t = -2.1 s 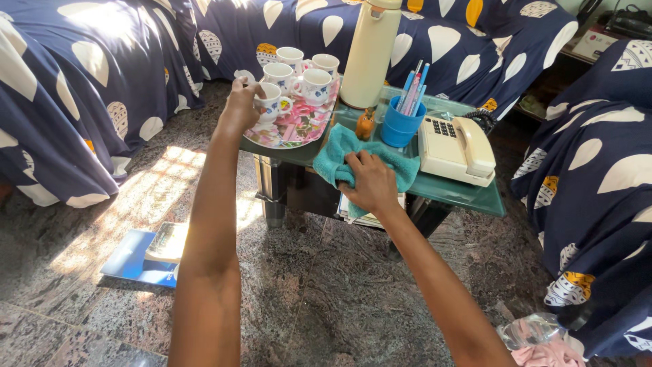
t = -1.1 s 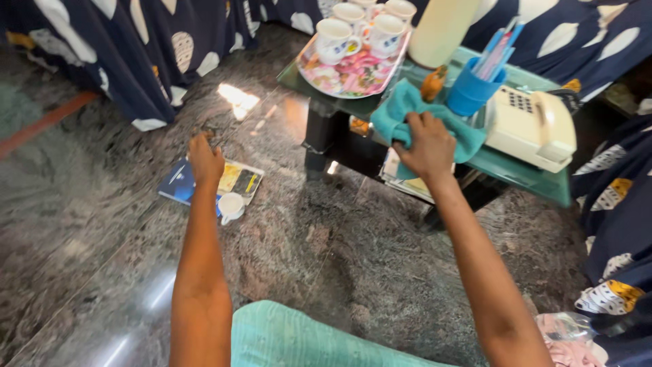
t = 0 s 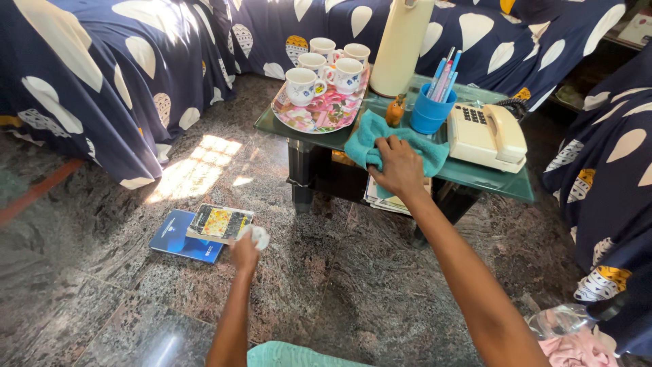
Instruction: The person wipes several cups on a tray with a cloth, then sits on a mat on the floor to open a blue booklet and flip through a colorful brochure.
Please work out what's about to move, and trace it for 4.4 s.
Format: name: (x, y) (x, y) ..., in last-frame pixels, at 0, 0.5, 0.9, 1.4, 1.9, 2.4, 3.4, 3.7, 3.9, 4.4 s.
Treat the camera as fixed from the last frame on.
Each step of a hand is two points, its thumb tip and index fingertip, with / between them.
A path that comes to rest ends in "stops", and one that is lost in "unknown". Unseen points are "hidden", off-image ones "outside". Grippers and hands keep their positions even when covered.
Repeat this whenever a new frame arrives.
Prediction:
teal cloth: (389, 143) (385, 177) (433, 227) (436, 229) (410, 239) (392, 262) (397, 248) (417, 311) (399, 248) (390, 292)
white floral cup: (256, 238) (350, 204) (415, 230) (414, 232) (402, 228) (392, 224) (406, 225) (427, 230) (433, 237) (442, 226)
left hand: (255, 240)/(252, 227) (355, 212)/(341, 194) (409, 242)/(408, 222) (412, 244)/(410, 208) (401, 249)/(396, 199) (376, 195)/(384, 197) (399, 195)/(399, 194) (421, 221)/(422, 209) (435, 208)/(431, 205) (440, 207)/(435, 195)
right hand: (369, 169)/(378, 144) (384, 182)/(386, 156) (411, 196)/(398, 194) (422, 205)/(409, 199) (418, 217)/(408, 208) (400, 249)/(412, 223) (388, 262)/(394, 221) (406, 259)/(406, 223) (396, 249)/(404, 230) (405, 243)/(408, 224)

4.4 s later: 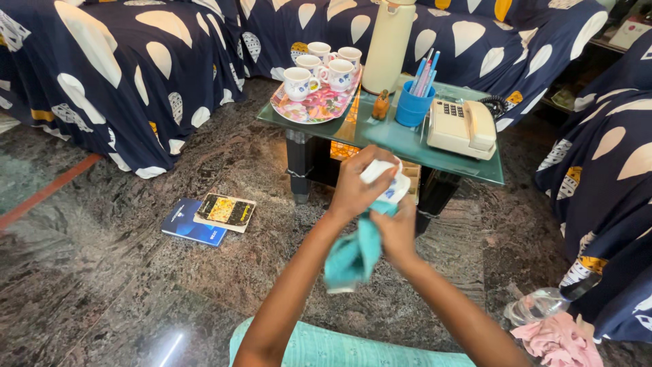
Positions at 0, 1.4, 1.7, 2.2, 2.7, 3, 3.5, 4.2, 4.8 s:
teal cloth: (357, 250) (380, 256) (367, 217) (373, 260) (409, 194) (378, 229) (400, 221) (395, 174) (382, 189)
white floral cup: (387, 180) (372, 177) (380, 182) (370, 182) (366, 195) (377, 161) (374, 188) (377, 153) (356, 151)
left hand: (393, 171)/(391, 163) (381, 180)/(379, 162) (382, 155)/(372, 163) (379, 163)/(371, 158) (377, 152)/(371, 171) (380, 142)/(385, 147) (384, 181)/(391, 155) (378, 169)/(377, 159) (344, 161)/(343, 153)
right hand: (371, 208)/(374, 193) (378, 209)/(374, 201) (367, 207)/(367, 185) (374, 211)/(369, 187) (373, 209)/(361, 197) (366, 192)/(369, 163) (388, 183)/(390, 175) (392, 161)/(397, 139) (390, 146)/(390, 147)

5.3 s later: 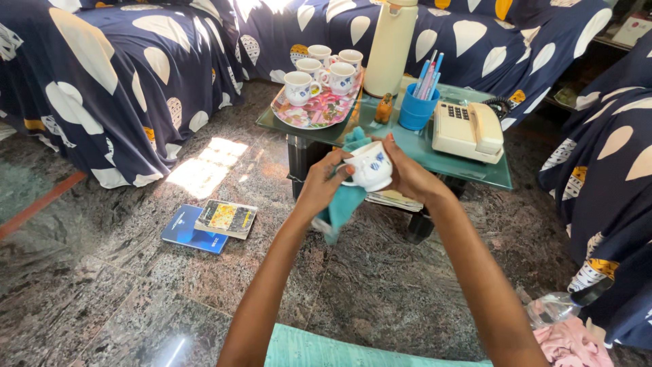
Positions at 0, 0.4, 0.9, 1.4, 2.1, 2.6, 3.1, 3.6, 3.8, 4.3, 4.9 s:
teal cloth: (344, 194) (333, 178) (326, 143) (321, 143) (326, 139) (324, 141) (324, 142) (324, 143) (323, 143) (324, 143) (334, 131)
white floral cup: (371, 166) (352, 148) (345, 77) (322, 89) (316, 93) (317, 96) (312, 95) stops
left hand: (353, 168)/(352, 161) (348, 156)/(342, 140) (360, 138)/(359, 119) (366, 141)/(357, 122) (366, 138)/(359, 131) (370, 144)/(360, 124) (370, 144)/(358, 125) (368, 143)/(360, 128) (368, 144)/(360, 127) (369, 143)/(360, 127) (366, 138)/(358, 132)
right hand: (392, 135)/(369, 137) (355, 164)/(362, 141) (345, 93)/(360, 79) (323, 101)/(337, 93) (317, 83)/(325, 69) (317, 82)/(319, 80) (305, 84)/(308, 70) (306, 98)/(307, 86) (303, 97)/(306, 88) (301, 98)/(305, 91) (331, 57)/(327, 47)

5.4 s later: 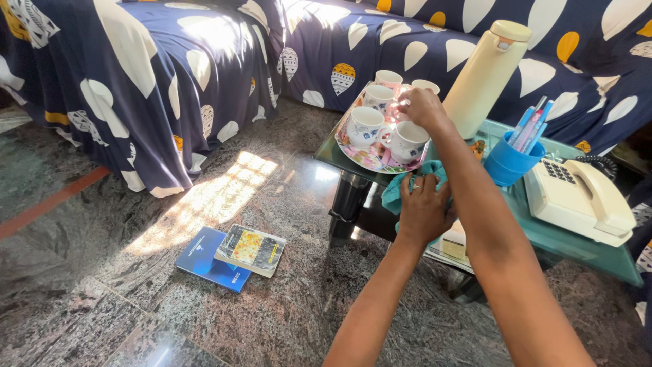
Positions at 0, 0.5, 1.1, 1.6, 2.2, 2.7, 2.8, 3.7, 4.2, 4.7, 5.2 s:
right hand: (397, 110)/(400, 101) (395, 109)/(401, 105) (391, 105)/(383, 92) (397, 107)/(385, 99) (392, 108)/(381, 101) (429, 89)/(426, 86) (428, 91)/(427, 83) (414, 90)/(389, 78) (398, 88)/(392, 80) (399, 91)/(392, 85) (432, 108)/(425, 89)

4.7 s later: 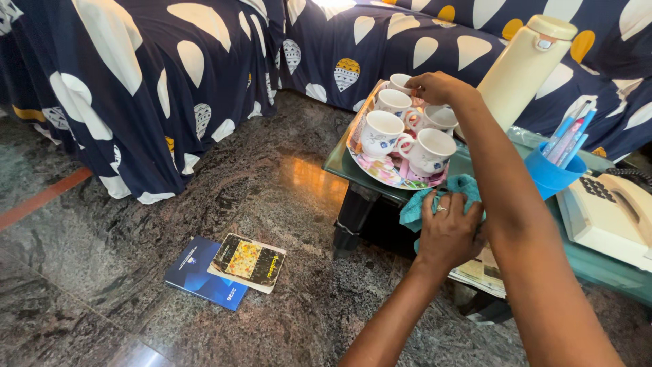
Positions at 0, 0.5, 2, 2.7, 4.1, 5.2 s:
teal cloth: (431, 202) (434, 198) (491, 266) (467, 251) (458, 257) (457, 244)
left hand: (485, 225)/(476, 207) (490, 219)/(474, 208) (504, 275)/(535, 247) (492, 246)/(498, 236) (487, 236)/(493, 227) (505, 240)/(508, 231)
right hand: (414, 94)/(406, 87) (459, 119)/(451, 98) (526, 288)/(529, 248) (524, 285)/(525, 250) (517, 289)/(522, 248) (535, 259)/(536, 254)

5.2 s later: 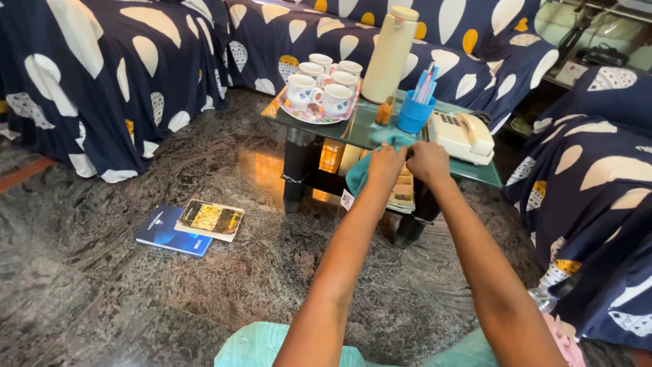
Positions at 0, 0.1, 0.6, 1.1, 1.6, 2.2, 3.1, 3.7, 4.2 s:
teal cloth: (369, 165) (366, 165) (363, 166) (373, 170) (375, 174) (373, 175) (383, 184) (295, 214) (242, 226)
left hand: (398, 155)/(400, 149) (397, 158)/(399, 151) (395, 159)/(398, 150) (395, 162)/(399, 153) (395, 161)/(398, 150) (393, 164)/(397, 152) (379, 175)/(391, 159) (276, 201)/(273, 199) (211, 228)/(186, 225)
right hand: (410, 156)/(412, 155) (408, 154)/(412, 154) (403, 153)/(408, 156) (404, 170)/(408, 158) (403, 182)/(412, 154) (400, 186)/(410, 155) (390, 195)/(404, 163) (307, 220)/(297, 197) (249, 220)/(239, 202)

